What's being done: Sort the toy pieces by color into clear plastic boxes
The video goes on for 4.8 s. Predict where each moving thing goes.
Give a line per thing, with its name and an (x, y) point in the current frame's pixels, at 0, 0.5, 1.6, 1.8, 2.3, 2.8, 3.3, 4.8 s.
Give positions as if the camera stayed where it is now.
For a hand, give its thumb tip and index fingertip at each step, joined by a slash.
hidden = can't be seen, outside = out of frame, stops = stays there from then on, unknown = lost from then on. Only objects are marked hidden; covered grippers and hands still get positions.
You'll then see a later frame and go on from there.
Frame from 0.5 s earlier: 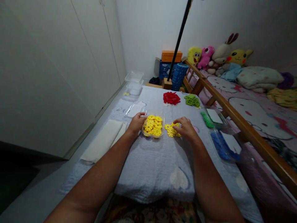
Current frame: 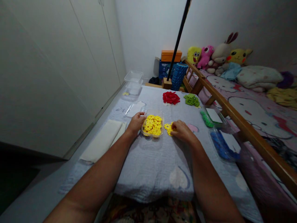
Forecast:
yellow flower-shaped toy piece: hidden hidden hidden (170, 131) (170, 130) (169, 126) (159, 123) hidden
right hand: (172, 132)/(171, 130) (172, 126)/(174, 126) (170, 123)/(169, 122) (172, 129)/(170, 125) (171, 131)/(169, 129) (172, 124)/(173, 125) (162, 122)/(162, 122) (176, 125)/(175, 122)

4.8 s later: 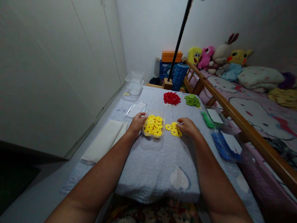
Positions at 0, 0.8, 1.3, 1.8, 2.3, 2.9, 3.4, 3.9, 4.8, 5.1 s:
yellow flower-shaped toy piece: (175, 125) (175, 125) (166, 117) (153, 118) hidden hidden hidden hidden hidden hidden
yellow flower-shaped toy piece: hidden hidden hidden hidden (172, 124) (173, 124) (175, 122) (160, 123) hidden hidden
right hand: (177, 125)/(176, 123) (178, 124)/(177, 124) (170, 118)/(170, 118) (156, 114)/(154, 116) (172, 117)/(168, 117) (174, 124)/(174, 122) (177, 121)/(177, 122) (162, 123)/(161, 122) (175, 119)/(173, 119) (176, 125)/(175, 123)

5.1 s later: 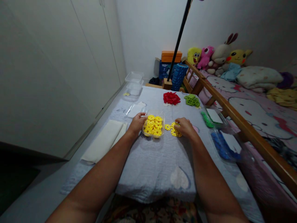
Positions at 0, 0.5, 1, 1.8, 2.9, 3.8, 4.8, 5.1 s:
yellow flower-shaped toy piece: (174, 125) (175, 126) (162, 117) hidden hidden hidden hidden hidden
yellow flower-shaped toy piece: (168, 127) (168, 127) (168, 127) (168, 127) (170, 118) (155, 117) hidden hidden
right hand: (176, 125)/(175, 123) (177, 124)/(176, 125) (166, 116)/(164, 117) (172, 119)/(169, 118) (173, 118)/(172, 120) (157, 115)/(154, 116) (176, 127)/(175, 125) (177, 125)/(177, 126)

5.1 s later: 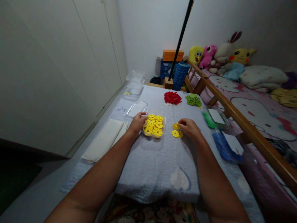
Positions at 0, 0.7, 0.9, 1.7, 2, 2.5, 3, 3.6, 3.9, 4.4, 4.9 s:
yellow flower-shaped toy piece: (176, 125) (157, 125) (158, 126) hidden hidden hidden hidden hidden hidden hidden hidden
yellow flower-shaped toy piece: hidden hidden hidden (177, 126) (177, 125) (163, 120) (159, 120) hidden hidden hidden hidden
yellow flower-shaped toy piece: (175, 133) (175, 133) (175, 133) (175, 133) (175, 133) (175, 133) (175, 133) (175, 133) (175, 132) (172, 121) (151, 118)
right hand: (178, 125)/(178, 126) (162, 125)/(159, 124) (163, 125)/(160, 125) (178, 127)/(179, 126) (180, 125)/(179, 125) (168, 120)/(166, 121) (165, 122)/(163, 121) (179, 130)/(179, 128) (176, 135)/(175, 131) (173, 122)/(173, 123) (155, 119)/(153, 118)

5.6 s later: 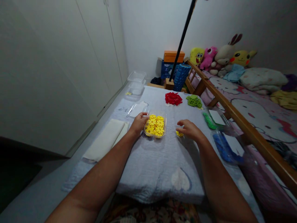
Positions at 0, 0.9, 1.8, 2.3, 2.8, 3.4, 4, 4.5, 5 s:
clear plastic lid with white label: (138, 110) (138, 110) (138, 110) (138, 110) (138, 110) (139, 110) (137, 105) (160, 103) (167, 117)
yellow flower-shaped toy piece: (179, 133) (167, 116) hidden hidden hidden hidden hidden hidden hidden
left hand: (151, 118)/(148, 115) (152, 118)/(150, 115) (146, 114)/(146, 114) (141, 120)/(141, 118) (142, 118)/(136, 111) (144, 120)/(138, 114) (141, 111)/(136, 108) (154, 119)/(150, 108) (160, 129)/(159, 118)
right hand: (177, 129)/(176, 126) (170, 117)/(169, 117) (173, 120)/(171, 121) (172, 127)/(170, 128) (171, 128)/(170, 129) (171, 128)/(170, 129) (172, 127)/(170, 129) (175, 122)/(176, 116) (181, 119)/(181, 113)

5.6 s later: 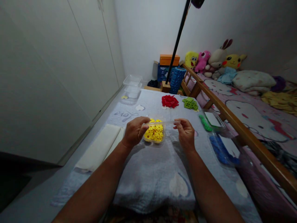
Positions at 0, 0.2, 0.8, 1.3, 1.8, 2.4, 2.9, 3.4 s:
clear plastic lid with white label: (161, 123) (160, 121) (158, 117) (158, 125) (155, 126) stops
left hand: (148, 125)/(150, 124) (146, 121)/(148, 124) (142, 113)/(142, 118) (147, 126)/(146, 126) (146, 129)/(146, 120) (148, 123)/(146, 121) stops
right hand: (176, 122)/(176, 121) (175, 123)/(176, 120) (172, 125)/(175, 118) (171, 125)/(172, 121) (163, 130)/(165, 122) (163, 130)/(164, 123) (163, 129)/(164, 123) (160, 132)/(165, 122)

